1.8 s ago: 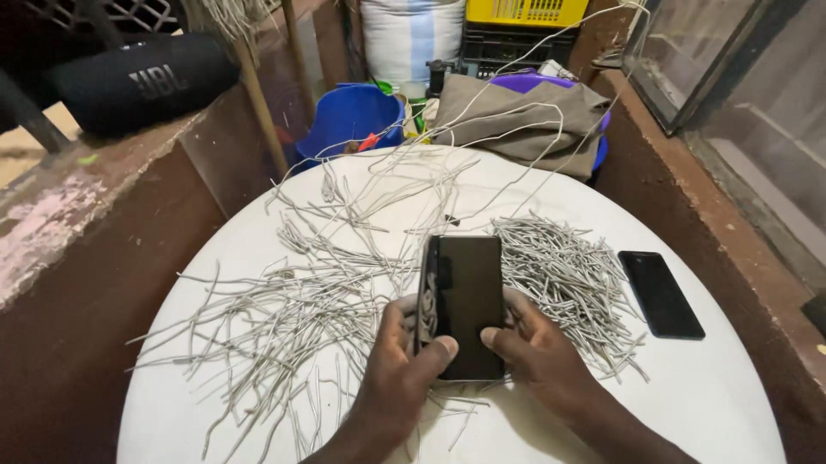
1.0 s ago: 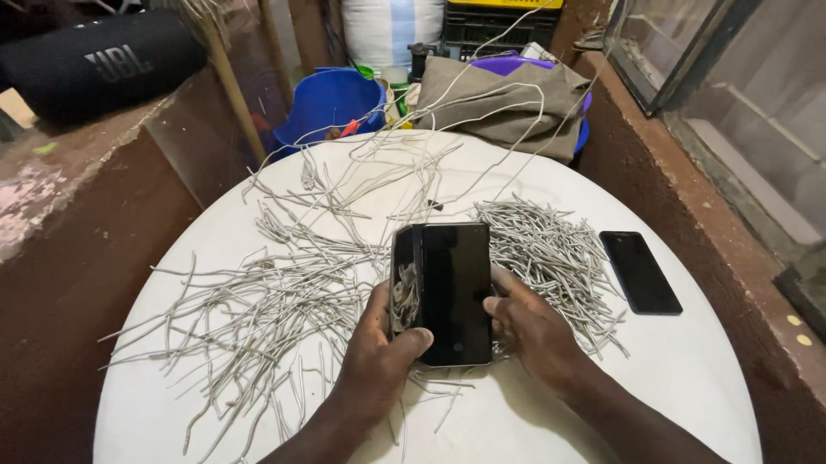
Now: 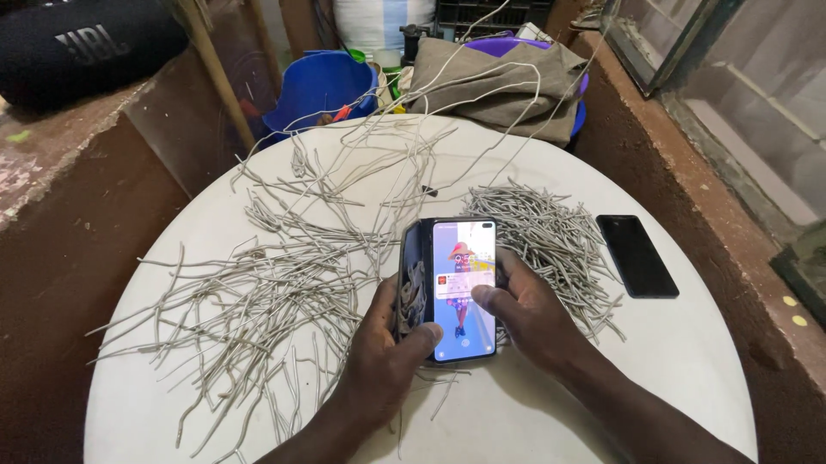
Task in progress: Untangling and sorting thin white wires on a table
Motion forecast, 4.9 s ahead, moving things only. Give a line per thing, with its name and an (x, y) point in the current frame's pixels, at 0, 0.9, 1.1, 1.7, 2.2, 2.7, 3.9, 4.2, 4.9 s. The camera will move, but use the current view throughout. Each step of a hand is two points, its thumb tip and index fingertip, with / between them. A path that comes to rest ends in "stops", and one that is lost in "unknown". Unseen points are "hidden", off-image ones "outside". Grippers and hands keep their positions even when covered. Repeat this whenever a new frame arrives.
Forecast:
smartphone in black flip case: (452, 289) (458, 294) (459, 295) (451, 291) (431, 302) (299, 230) outside stops
left hand: (436, 326)/(438, 280) (443, 336)/(444, 278) (445, 336)/(447, 279) (435, 328)/(438, 278) (464, 341)/(401, 257) (327, 287)/(267, 192) (226, 357)/(214, 345) (221, 358)/(225, 365) (227, 408)/(243, 383)
right hand: (476, 291)/(464, 259) (474, 290)/(465, 270) (470, 292)/(464, 269) (490, 279)/(464, 264) (477, 301)/(444, 265) (497, 332)/(451, 261) (455, 331)/(439, 305) (446, 332)/(430, 319) (460, 328)/(455, 312)

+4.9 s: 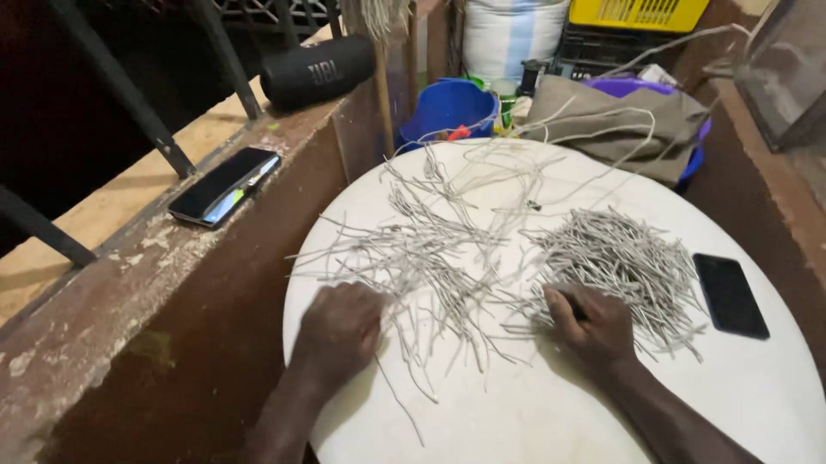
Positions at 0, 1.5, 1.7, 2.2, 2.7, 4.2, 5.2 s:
thin white wire: hidden (509, 297) (514, 296) (503, 270) (499, 264) (508, 289) (509, 284)
left hand: (372, 326)/(386, 311) (496, 301)/(496, 297) (504, 288)/(498, 290) (488, 269)/(489, 267) (484, 259)/(493, 260) (492, 276)/(497, 276) (489, 290)/(485, 290)
right hand: (545, 315)/(543, 300) (525, 313)/(528, 320) (538, 303)/(535, 306) (518, 268)/(517, 286) (507, 280)/(494, 298) (518, 288)/(522, 302) (523, 292)/(519, 299)

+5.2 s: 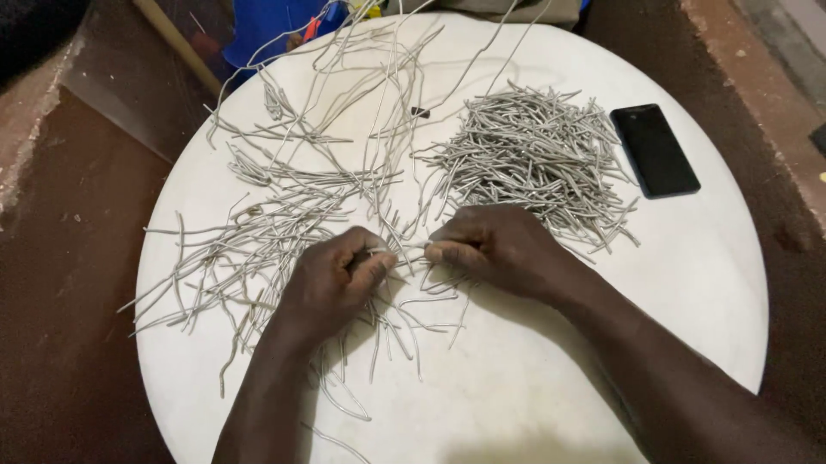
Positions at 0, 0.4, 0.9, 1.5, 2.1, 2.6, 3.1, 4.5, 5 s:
thin white wire: (410, 246) (413, 244) (419, 243) (401, 238) (406, 245) (424, 250) (427, 250) (414, 250) (442, 251)
left hand: (390, 261)/(387, 261) (385, 251)/(404, 255) (396, 244)/(412, 258) (383, 242)/(393, 250) (383, 243)/(395, 249) (400, 259)/(409, 263) (401, 259)/(407, 257) (391, 246)/(395, 254) (426, 279)/(429, 271)
right hand: (429, 258)/(429, 262) (443, 237)/(444, 247) (443, 220)/(449, 237) (415, 239)/(423, 267) (414, 237)/(422, 275) (438, 242)/(467, 268) (440, 241)/(449, 263) (432, 235)/(444, 257) (458, 239)/(480, 251)

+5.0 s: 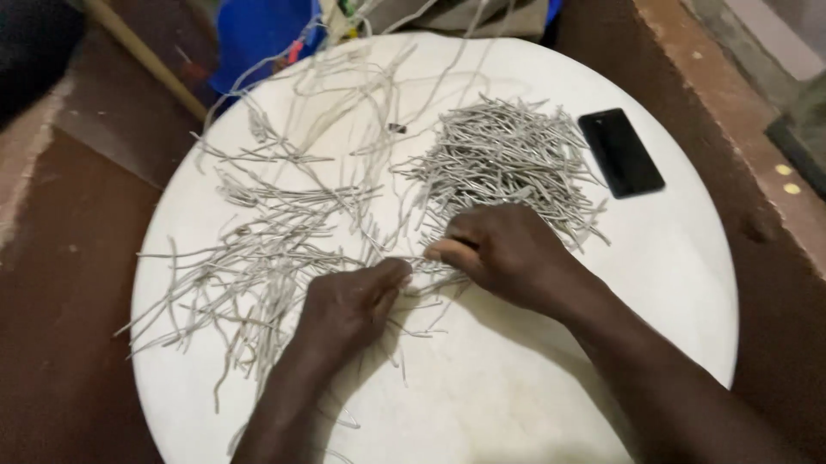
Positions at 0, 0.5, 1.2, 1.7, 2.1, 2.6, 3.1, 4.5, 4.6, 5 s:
thin white wire: hidden hidden hidden hidden hidden hidden (294, 278) (389, 230) (387, 251) (388, 256)
left hand: (404, 287)/(408, 279) (430, 261)/(430, 234) (364, 273)/(372, 249) (388, 274)/(391, 269) (362, 261)/(362, 225) (367, 291)/(362, 279) (284, 290)/(292, 281) (360, 237)/(365, 236) (352, 240)/(360, 247) (359, 266)/(361, 260)
right hand: (431, 247)/(454, 257) (455, 204)/(462, 199) (444, 197)/(441, 191) (427, 222)/(427, 221) (431, 249)/(419, 240) (437, 227)/(439, 217) (407, 257)/(413, 247) (416, 230)/(411, 237) (403, 247)/(404, 266) (408, 257)/(409, 271)

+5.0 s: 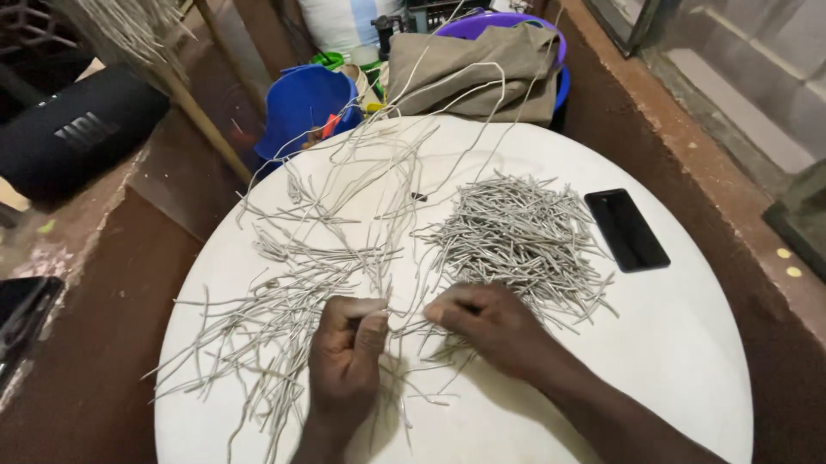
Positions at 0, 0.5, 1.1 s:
right hand: (424, 315)/(424, 328) (435, 305)/(438, 315) (416, 316)/(420, 334)

